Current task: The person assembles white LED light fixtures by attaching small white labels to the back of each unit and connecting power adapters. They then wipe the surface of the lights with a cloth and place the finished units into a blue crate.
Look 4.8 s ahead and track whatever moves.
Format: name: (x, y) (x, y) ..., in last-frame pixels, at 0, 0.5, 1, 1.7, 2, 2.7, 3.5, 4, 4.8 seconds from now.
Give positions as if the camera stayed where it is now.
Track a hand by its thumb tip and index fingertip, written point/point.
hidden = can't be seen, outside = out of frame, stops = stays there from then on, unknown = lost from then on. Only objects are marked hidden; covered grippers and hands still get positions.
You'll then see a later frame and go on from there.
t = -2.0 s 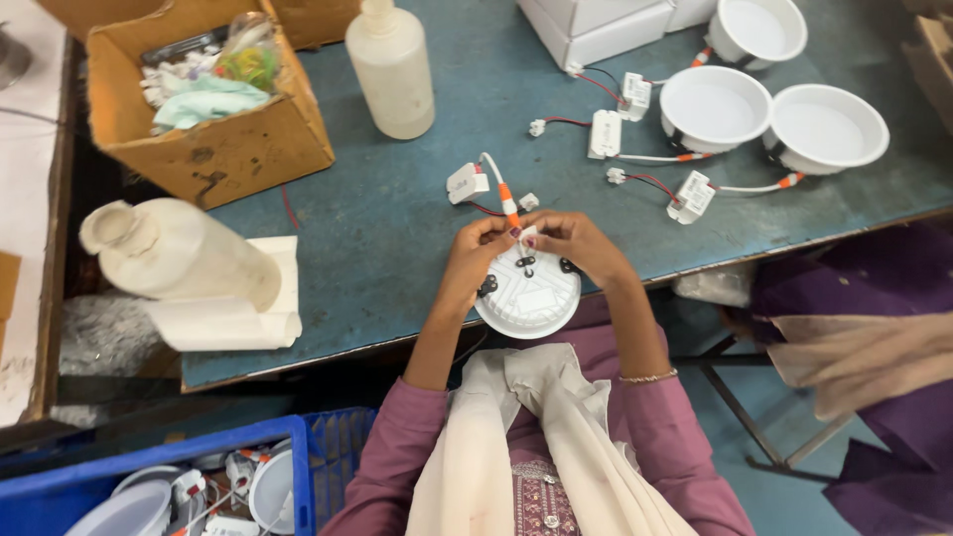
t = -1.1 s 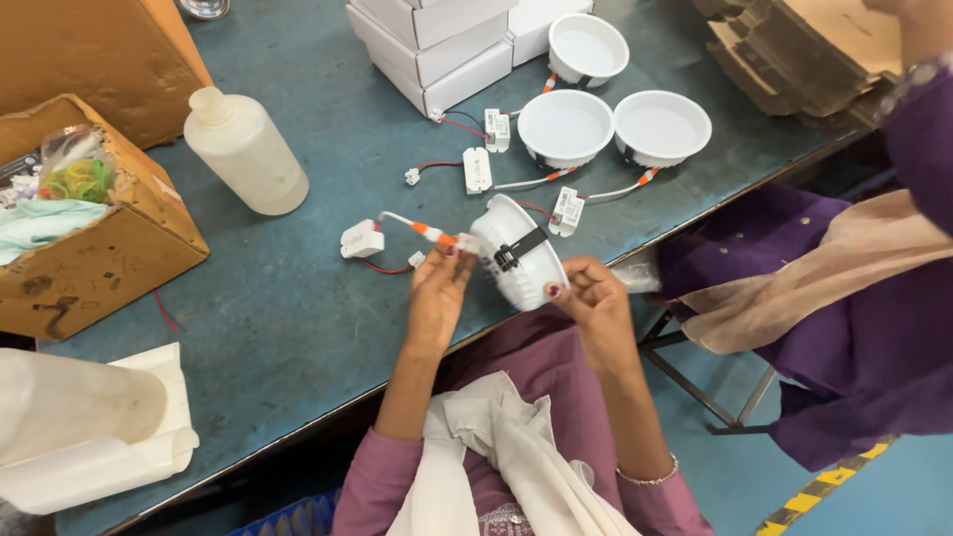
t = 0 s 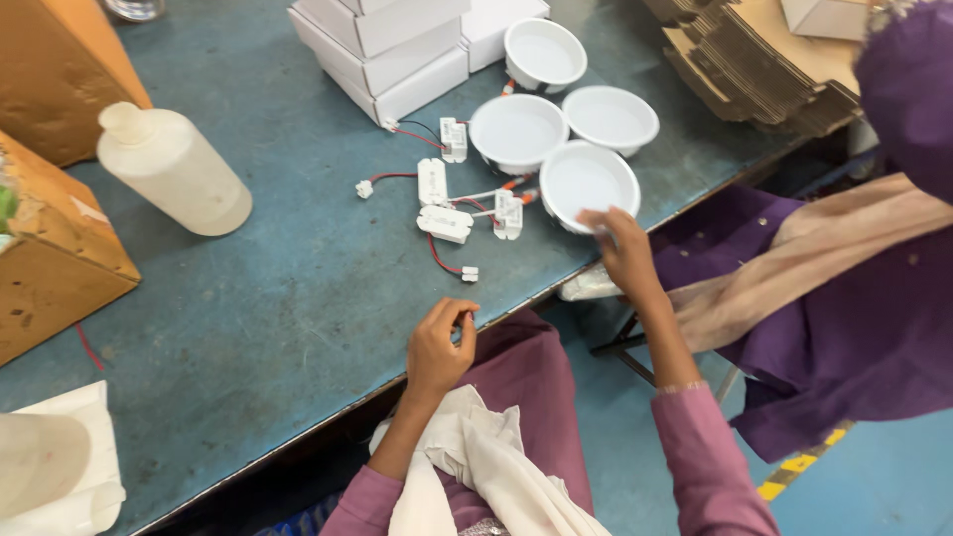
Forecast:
white round LED light with driver: (610, 119) (607, 105) stops
white round LED light with driver: (518, 131) (518, 131) (518, 131) (517, 121) (524, 112) (501, 94) hidden hidden hidden
left hand: (468, 317)/(473, 308) (471, 316)/(475, 308) (471, 317)/(475, 307) (477, 319)/(480, 313) (481, 313)/(479, 309) (489, 326)/(491, 319) outside outside outside
right hand: (596, 236)/(584, 220) (639, 125)/(637, 113) (641, 99)/(639, 92) (516, 143)/(522, 136) (514, 142)/(524, 135) (506, 112)/(523, 107) (371, 362)/(370, 365) (351, 349)/(353, 354) (362, 324)/(362, 327)

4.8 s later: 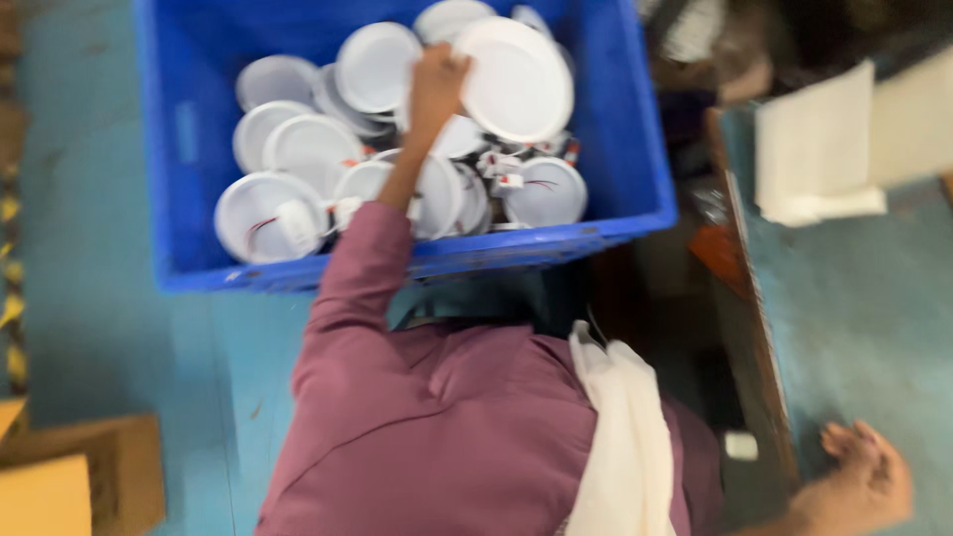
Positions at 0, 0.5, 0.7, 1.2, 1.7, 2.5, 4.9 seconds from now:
white round LED light with driver: (514, 79) (516, 147) (515, 162) (487, 184) stops
white round LED light with driver: (313, 153) (313, 153) (313, 153) (299, 142) (393, 150) outside outside
left hand: (471, 58)/(458, 59) (501, 148)/(486, 144) (488, 156)/(477, 142) (364, 171)/(347, 158) (389, 142)/(385, 127) outside unknown
right hand: (858, 435)/(847, 427) (868, 424)/(861, 413) (866, 427)/(854, 415) (870, 435)/(855, 420) (866, 430)/(856, 419) (724, 378)/(759, 351) (758, 469)/(803, 477)

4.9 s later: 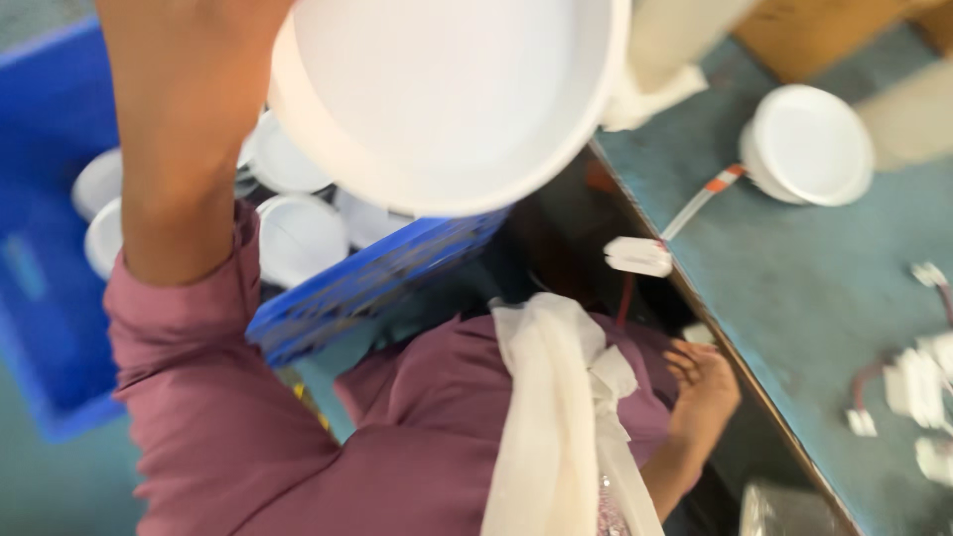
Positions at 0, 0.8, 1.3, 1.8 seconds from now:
white round LED light with driver: hidden (943, 312) outside outside
right hand: (695, 346)/(736, 337) (784, 419)/(774, 396) (781, 361)/(825, 360) (868, 357)/(831, 357)

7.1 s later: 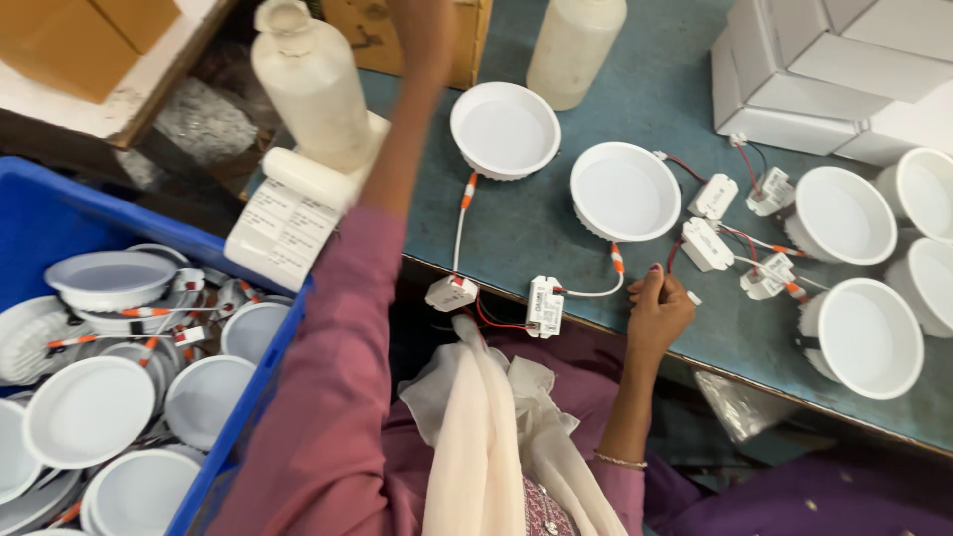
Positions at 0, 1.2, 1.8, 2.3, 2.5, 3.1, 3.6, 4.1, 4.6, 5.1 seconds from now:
small white wire connector: hidden hidden hidden (432, 168) (463, 215) (548, 392) (572, 391) (625, 384) (619, 382) (611, 386)
small white wire connector: hidden hidden hidden hidden (434, 213) (550, 406) (594, 402) (641, 397) (637, 393) (631, 395)
left hand: outside/(450, 17) (420, 126)/(414, 120) (456, 166)/(425, 150) (439, 172)/(425, 161) (460, 231)/(456, 217) (485, 364)/(482, 352) (537, 332)/(550, 325) (583, 374)/(592, 370) (586, 374)/(590, 373) (588, 368)/(586, 368)
right hand: (655, 265)/(636, 283) (643, 272)/(627, 287) (644, 272)/(630, 289) (650, 276)/(634, 289) (645, 312)/(623, 321) (556, 376)/(545, 363) (576, 392)/(569, 387) (623, 388)/(631, 370) (617, 390)/(626, 371) (610, 392)/(619, 373)

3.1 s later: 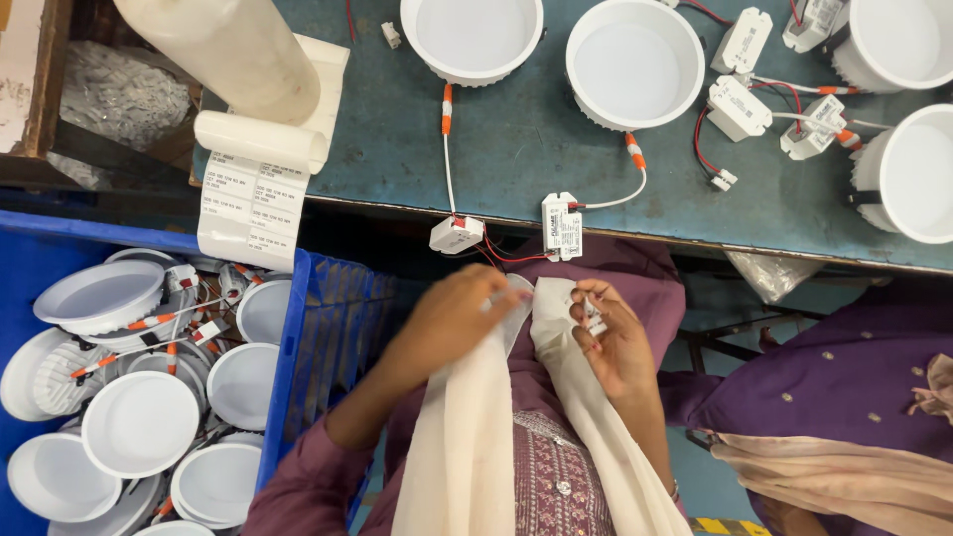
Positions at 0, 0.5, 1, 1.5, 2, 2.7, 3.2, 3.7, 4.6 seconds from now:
small white wire connector: (591, 313) (617, 306) (675, 286) (667, 286) (659, 291) (667, 284) (662, 291) stops
small white wire connector: (597, 328) (644, 313) (696, 297) (691, 294) (685, 297) (687, 294) (682, 300) stops
left hand: (520, 302)/(512, 290) (569, 255)/(581, 244) (627, 288)/(636, 280) (631, 287)/(635, 284) (632, 280)/(630, 280) (605, 249)/(605, 236) (615, 252)/(614, 240) (626, 265)/(631, 268) (590, 261)/(591, 252)
right hand: (597, 295)/(581, 284) (623, 307)/(613, 303) (675, 292)/(679, 270) (669, 295)/(674, 273) (661, 299)/(667, 277) (672, 291)/(670, 272) (667, 298)/(661, 279) (668, 292)/(661, 278) (651, 295)/(650, 282)

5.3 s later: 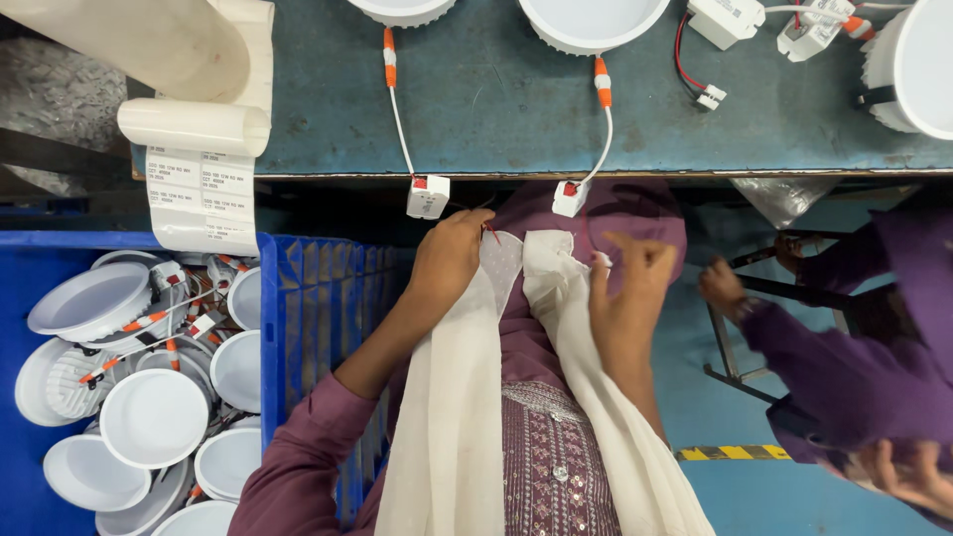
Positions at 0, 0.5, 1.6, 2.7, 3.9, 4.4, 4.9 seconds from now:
left hand: (475, 227)/(488, 209) (472, 232)/(488, 215) (507, 243)/(510, 231) (506, 246)/(510, 236) (516, 249)/(518, 243) (498, 220)/(506, 203) (510, 251)/(514, 247)
right hand: (596, 260)/(607, 239) (485, 236)/(484, 223) (527, 236)/(525, 230) (558, 246)/(552, 216) (539, 254)/(538, 236) (560, 248)/(551, 234) (553, 243)/(540, 236)

